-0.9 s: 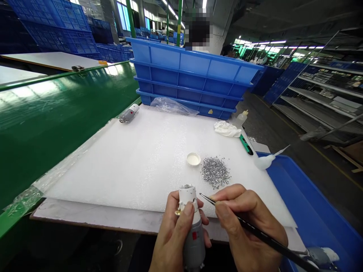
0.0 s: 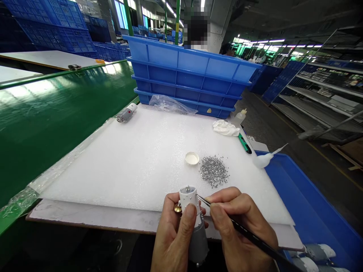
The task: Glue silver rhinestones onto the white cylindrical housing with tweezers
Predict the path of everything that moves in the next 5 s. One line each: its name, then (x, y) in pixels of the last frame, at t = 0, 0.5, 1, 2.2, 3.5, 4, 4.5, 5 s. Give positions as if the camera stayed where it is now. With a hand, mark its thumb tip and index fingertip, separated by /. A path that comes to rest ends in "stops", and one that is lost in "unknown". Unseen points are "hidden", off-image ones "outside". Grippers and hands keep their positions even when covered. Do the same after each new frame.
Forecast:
white and gray cylindrical housing: (194, 224) (193, 224) (188, 217) (178, 209) (185, 235) (182, 226) (182, 225) (191, 227)
long black tweezers: (245, 230) (244, 231) (243, 231) (243, 236) (261, 205) (236, 208) (238, 206) (241, 236)
left hand: (193, 198)/(192, 200) (194, 199)/(190, 201) (193, 200)/(188, 202) (187, 203)/(178, 204) (187, 198)/(206, 218) (193, 200)/(197, 204) (193, 196)/(195, 199) (201, 195)/(202, 195)
right hand: (214, 207)/(220, 219) (212, 206)/(218, 219) (213, 203)/(218, 220) (207, 208)/(211, 224) (227, 190)/(233, 196) (218, 191)/(218, 195) (219, 190)/(220, 195) (219, 226)/(223, 229)

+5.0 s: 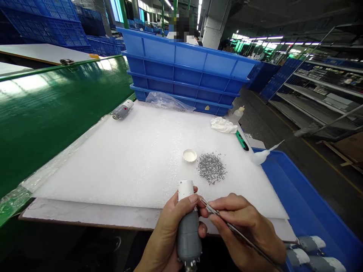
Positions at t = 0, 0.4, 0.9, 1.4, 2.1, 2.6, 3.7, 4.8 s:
white and gray cylindrical housing: (188, 223) (184, 222) (180, 219) (180, 221) (178, 224) (175, 225) (179, 219) (174, 205)
long black tweezers: (237, 231) (241, 235) (247, 218) (245, 223) (239, 206) (204, 150) (235, 212) (234, 219)
left hand: (198, 192)/(199, 192) (197, 194)/(193, 192) (200, 195)/(191, 192) (196, 195)/(192, 194) (194, 197)/(191, 195) (184, 196)/(189, 196) (181, 193)/(185, 193) (182, 196)/(181, 196)
right hand: (216, 221)/(220, 224) (214, 221)/(221, 224) (212, 207)/(220, 216) (212, 210)/(219, 219) (211, 197)/(220, 207) (190, 153)/(197, 158) (203, 190)/(210, 208) (202, 195)/(209, 213)

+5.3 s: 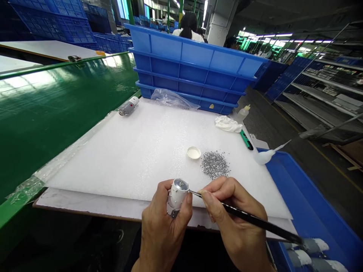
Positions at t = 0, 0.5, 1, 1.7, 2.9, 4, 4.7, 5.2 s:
white and gray cylindrical housing: (178, 197) (176, 195) (183, 228) (187, 232) (190, 225) (186, 222) (186, 221) (188, 222)
long black tweezers: (240, 214) (239, 210) (247, 225) (253, 227) (257, 198) (241, 211) (242, 210) (255, 229)
left hand: (188, 191)/(182, 191) (185, 191)/(182, 190) (184, 190)/(199, 228) (191, 192)/(201, 245) (194, 187)/(212, 206) (201, 195)/(203, 197) (201, 192)/(203, 195) (200, 195)/(200, 189)
right hand: (207, 192)/(214, 209) (205, 191)/(212, 207) (210, 208)/(221, 210) (213, 210)/(219, 216) (231, 184)/(234, 190) (225, 192)/(221, 196) (224, 193)/(222, 198) (218, 213)/(228, 222)

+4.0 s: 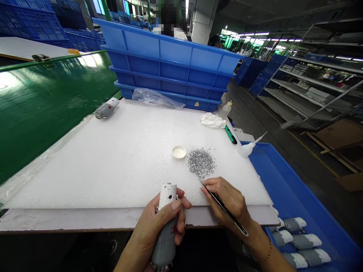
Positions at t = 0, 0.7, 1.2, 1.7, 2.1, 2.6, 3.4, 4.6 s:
white and gray cylindrical housing: (166, 226) (166, 226) (170, 226) (166, 226) (166, 225) (162, 224) (153, 214) (158, 217)
long black tweezers: (223, 206) (223, 206) (230, 223) (221, 234) (225, 229) (202, 148) (204, 180) (208, 218)
left hand: (181, 196)/(186, 198) (182, 193)/(186, 195) (181, 197)/(183, 190) (180, 198)/(182, 195) (180, 196)/(182, 194) (167, 191)/(178, 195) (163, 185)/(167, 189) (165, 188)/(165, 188)
right hand: (208, 189)/(203, 194) (206, 190)/(205, 196) (198, 212)/(205, 221) (196, 217)/(194, 227) (195, 212)/(198, 223) (179, 149)/(190, 155) (176, 187)/(189, 189) (180, 208)/(179, 218)

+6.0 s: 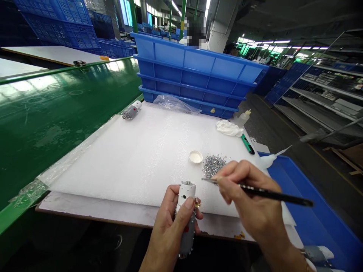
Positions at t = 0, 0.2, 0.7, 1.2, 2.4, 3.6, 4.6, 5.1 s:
white and gray cylindrical housing: (186, 217) (188, 213) (191, 209) (191, 208) (183, 201) (196, 225) (195, 217) (189, 215)
long black tweezers: (255, 191) (253, 217) (253, 221) (252, 221) (245, 233) (256, 202) (247, 238) (256, 236)
left hand: (194, 192)/(195, 197) (197, 193)/(197, 199) (200, 196)/(197, 202) (201, 196)/(198, 201) (192, 198)/(185, 195) (193, 189)/(214, 199) (211, 196)/(206, 193) (203, 195)/(198, 189)
right hand: (220, 176)/(229, 190) (223, 198)/(230, 212) (222, 199)/(229, 213) (222, 199)/(229, 213) (215, 204)/(219, 218) (229, 189)/(233, 193) (222, 223)/(227, 229) (220, 217)/(229, 225)

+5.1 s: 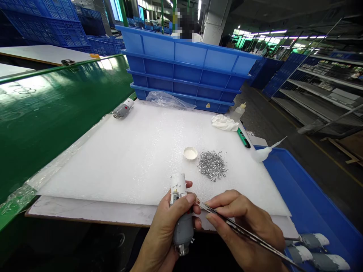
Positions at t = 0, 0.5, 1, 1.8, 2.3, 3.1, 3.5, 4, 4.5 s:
white and gray cylindrical housing: (181, 214) (181, 214) (175, 215) (173, 215) (174, 209) (176, 205) (175, 203) (172, 201) (173, 198)
long black tweezers: (245, 233) (245, 221) (237, 180) (220, 148) (242, 212) (233, 233) (231, 233) (232, 232) (234, 227)
left hand: (195, 192)/(190, 186) (195, 192)/(191, 185) (187, 189)/(188, 187) (172, 188)/(187, 191) (182, 192)/(181, 196) (187, 194)/(175, 196) (185, 195)/(171, 195) (182, 195)/(167, 195) (182, 192)/(172, 196)
right hand: (211, 215)/(218, 223) (209, 205)/(218, 215) (206, 173)/(215, 183) (192, 148)/(198, 154) (203, 187)/(210, 201) (202, 203)/(208, 219) (202, 205)/(208, 222) (200, 203)/(207, 221) (203, 200)/(209, 215)

